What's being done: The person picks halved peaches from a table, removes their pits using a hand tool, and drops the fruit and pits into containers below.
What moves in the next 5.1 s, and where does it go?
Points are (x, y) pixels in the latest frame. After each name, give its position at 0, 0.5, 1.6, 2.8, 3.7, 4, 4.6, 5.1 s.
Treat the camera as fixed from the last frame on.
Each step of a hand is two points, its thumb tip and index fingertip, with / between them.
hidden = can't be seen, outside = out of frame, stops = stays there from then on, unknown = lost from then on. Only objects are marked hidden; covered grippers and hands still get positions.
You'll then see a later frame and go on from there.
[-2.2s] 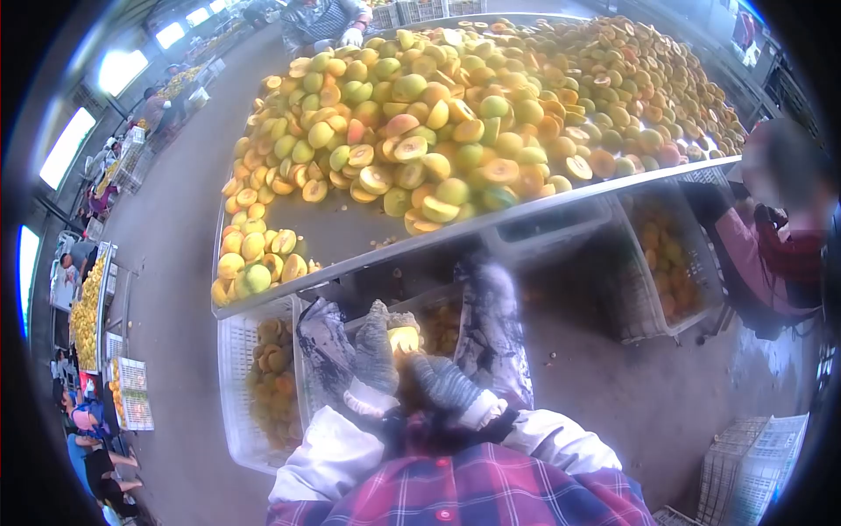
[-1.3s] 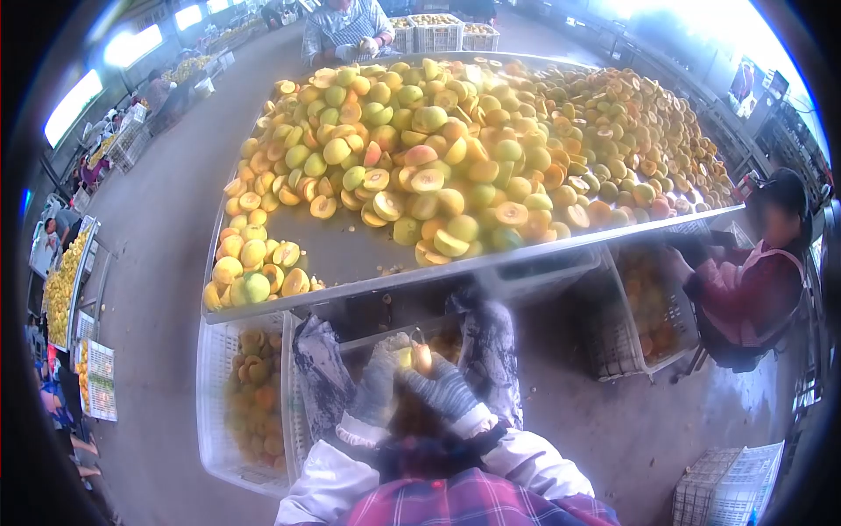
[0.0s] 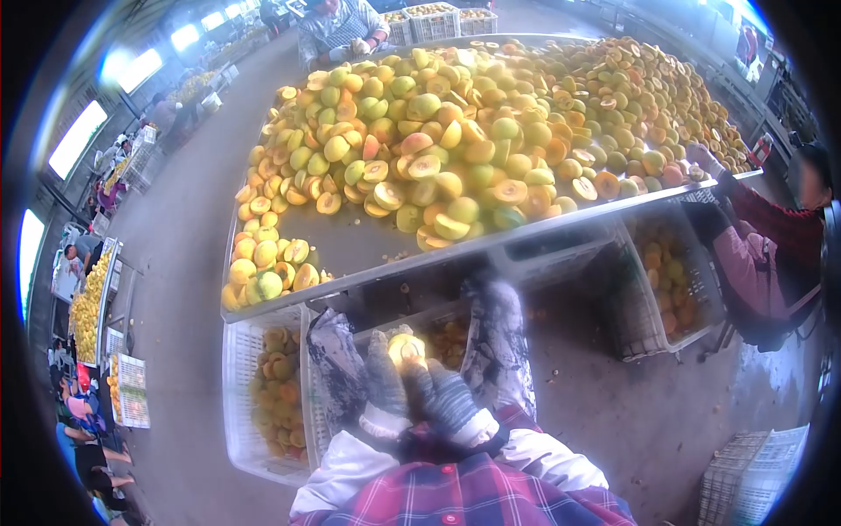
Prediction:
pitting tool with wooden handle: (417, 366) (413, 366) (409, 364) (399, 357) (423, 355) (422, 354) (404, 322) (409, 351)
yellow peach half: (406, 350) (406, 355) (405, 348) (382, 329) hidden hidden hidden hidden
yellow peach half: (389, 196) (389, 196) (389, 196) (389, 196) (393, 190) (387, 201) (375, 334) (389, 336)
left hand: (392, 348)/(396, 333) (379, 331)/(401, 337) (389, 307)/(418, 329) (361, 304)/(387, 302) (396, 192)/(376, 177) (385, 193)/(377, 185) (365, 323)/(369, 309) (386, 326)/(393, 317)
right hand: (405, 404)/(411, 350) (404, 365)/(405, 373) (408, 387)/(402, 373) (390, 370)/(386, 350) (419, 358)/(409, 358) (416, 358)/(410, 356) (394, 329)/(392, 329) (394, 358)/(391, 346)

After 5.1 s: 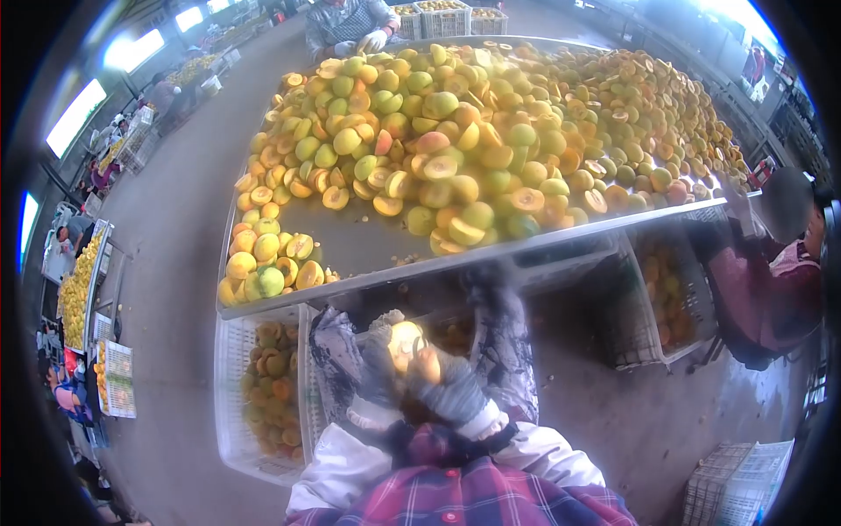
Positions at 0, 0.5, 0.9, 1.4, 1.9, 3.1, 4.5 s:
pitting tool with wooden handle: (426, 360) (423, 359) (420, 365) (424, 374) (420, 365) (422, 388) (415, 387)
yellow peach half: (405, 343) (410, 351) (407, 359) (425, 361) (426, 346) (428, 372) hidden
left hand: (402, 334)/(408, 324) (403, 331)/(414, 329) (387, 344)/(384, 332) (422, 343)/(421, 330) (419, 327)/(427, 330) (433, 363)/(440, 360) (242, 363)/(235, 358)
right hand: (411, 367)/(406, 354) (418, 385)/(420, 363) (415, 405)/(417, 367) (421, 386)/(415, 388) (414, 390)/(412, 381) (426, 423)/(416, 400) (416, 399)/(411, 405)

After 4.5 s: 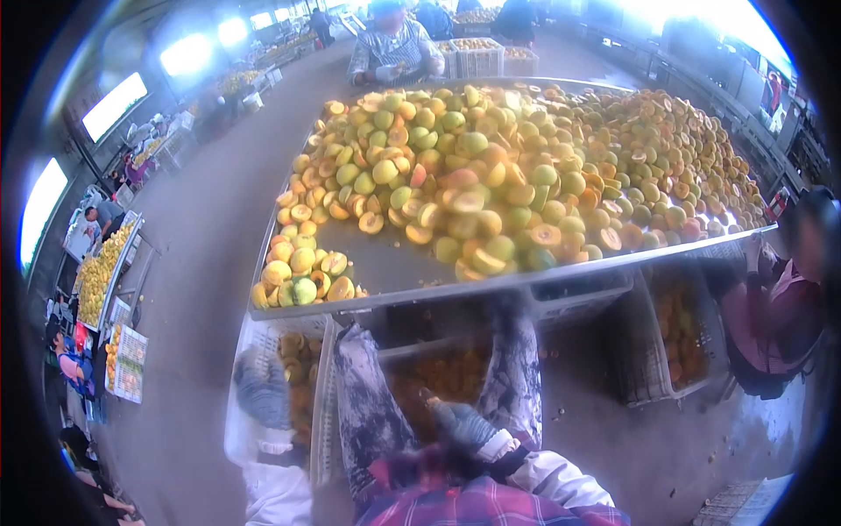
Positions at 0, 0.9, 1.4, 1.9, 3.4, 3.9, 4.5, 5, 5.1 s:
pitting tool with wooden handle: (428, 397) (456, 346) (415, 362) (421, 370) (426, 383) (418, 404) (440, 395) (454, 386) (455, 378)
yellow peach half: hidden (390, 273) (399, 350) (413, 361) (443, 362) (351, 367) hidden hidden hidden
yellow peach half: (419, 233) (419, 233) (419, 233) (419, 233) (419, 233) (419, 233) (416, 233) (416, 241) (407, 258)
left hand: (270, 355)/(263, 350) (386, 259)/(400, 257) (395, 327)/(409, 324) (406, 350)/(387, 344) (444, 314)/(464, 349) (345, 335)/(353, 345) (415, 226)/(401, 220) (420, 230)/(413, 227) (406, 250)/(406, 239)
right hand: (428, 408)/(423, 415) (454, 351)/(448, 346) (418, 384)/(411, 355) (418, 384)/(416, 379) (452, 384)/(431, 384) (414, 415)/(407, 427) (440, 400)/(434, 398) (451, 383)/(444, 385) (454, 380)/(451, 378)

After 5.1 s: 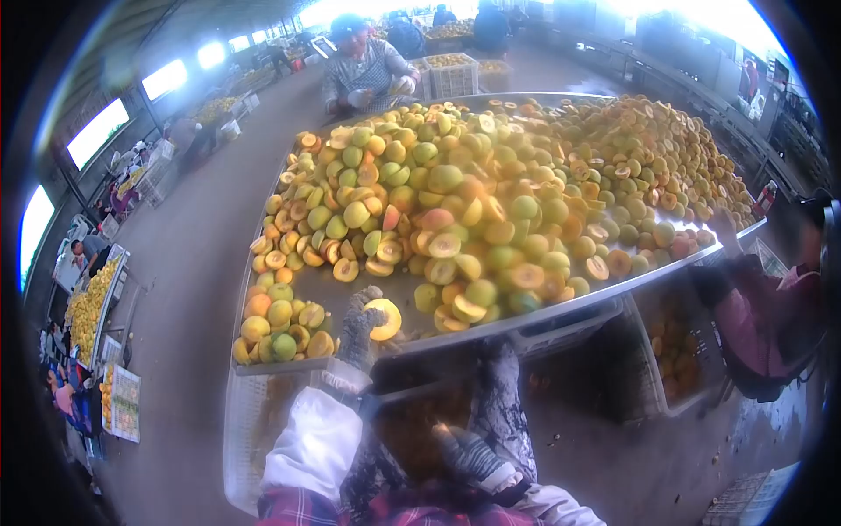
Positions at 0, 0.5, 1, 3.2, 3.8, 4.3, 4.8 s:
pitting tool with wooden handle: (442, 431) (398, 410) (406, 413) (419, 450) (413, 448) stops
yellow peach half: (381, 320) (378, 402) (398, 403) (382, 418) hidden hidden hidden
yellow peach half: (346, 270) (346, 270) (346, 270) (346, 270) (346, 270) (359, 273) (358, 340)
left hand: (379, 311)/(380, 296) (383, 400)/(382, 384) (402, 386)/(398, 377) (343, 384)/(384, 394) (321, 282)/(306, 276) (364, 265)/(346, 252) (339, 312)/(371, 319)
right hand: (439, 435)/(437, 430) (396, 421)/(393, 420) (404, 423)/(401, 420) (414, 477)/(409, 459) (420, 449)/(410, 449) (434, 428)/(427, 436) (415, 444)/(408, 445)

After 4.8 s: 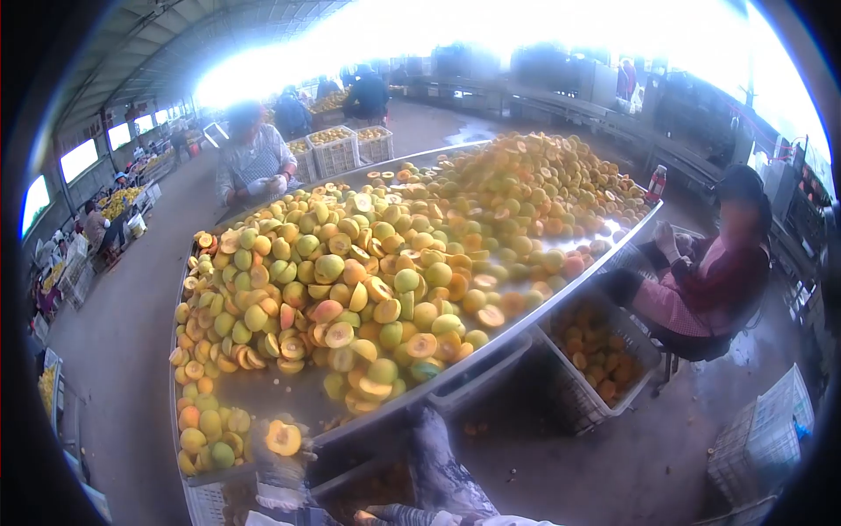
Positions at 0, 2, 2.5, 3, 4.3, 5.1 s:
pitting tool with wooden handle: (364, 517) (371, 508) (364, 510) (362, 516) outside (345, 499)
yellow peach half: (282, 438) (365, 496) (361, 492) (296, 509) hidden hidden
green-skinned peach half: (336, 385) (336, 385) (336, 385) (336, 385) (300, 473) (322, 500)
left hand: (258, 416)/(288, 417) (350, 485)/(355, 479) (324, 477)/(342, 480) (272, 491)/(292, 500) (267, 458)/(291, 454) (326, 490)/(308, 479)
right hand: (363, 519)/(360, 521) (373, 520)/(365, 516) (369, 497)/(360, 512) (363, 521)/outside outside (351, 520)/(341, 495)

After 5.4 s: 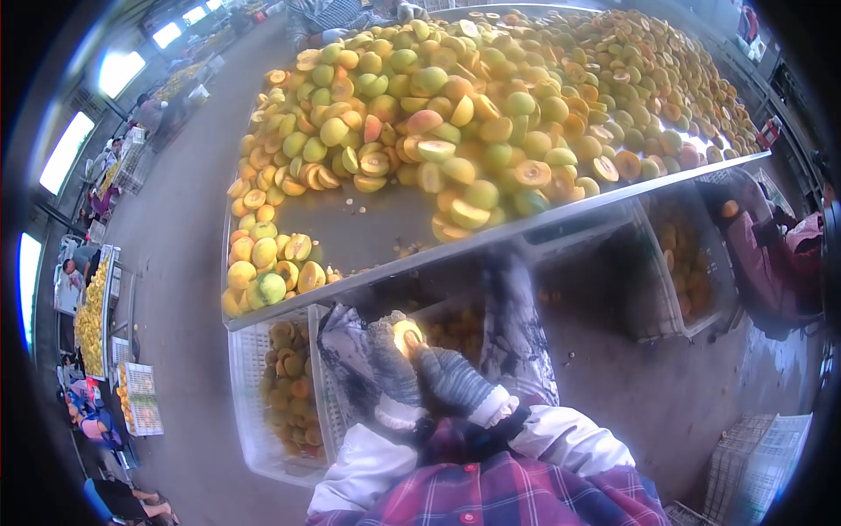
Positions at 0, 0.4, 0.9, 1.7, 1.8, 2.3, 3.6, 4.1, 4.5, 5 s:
pitting tool with wooden handle: (415, 346) (426, 348) (422, 365) (427, 362) (428, 361) (438, 350) (422, 394) (428, 380) (431, 378) (411, 343)
green-skinned peach half: (406, 337) (424, 338) (424, 355) (420, 351) (420, 350) (442, 334) (341, 379) hidden hidden hidden
yellow peach half: (369, 183) (369, 183) (369, 183) (369, 183) (369, 183) (369, 183) (369, 183) (369, 183) (377, 205) (381, 326)
left hand: (410, 327)/(393, 316) (439, 335)/(425, 318) (441, 347)/(438, 337) (410, 341)/(417, 335) (409, 340)/(415, 335) (443, 324)/(445, 315) (318, 358)/(328, 353) (350, 187)/(334, 189) (386, 204)/(379, 198) (353, 309)/(384, 294)
right hand: (417, 348)/(406, 358) (429, 368)/(420, 360) (430, 381)/(430, 373) (431, 367)/(428, 377) (432, 364)/(422, 375) (437, 366)/(423, 366) (422, 417)/(405, 396) (424, 375)/(414, 390) (427, 371)/(419, 383) (416, 354)/(404, 361)

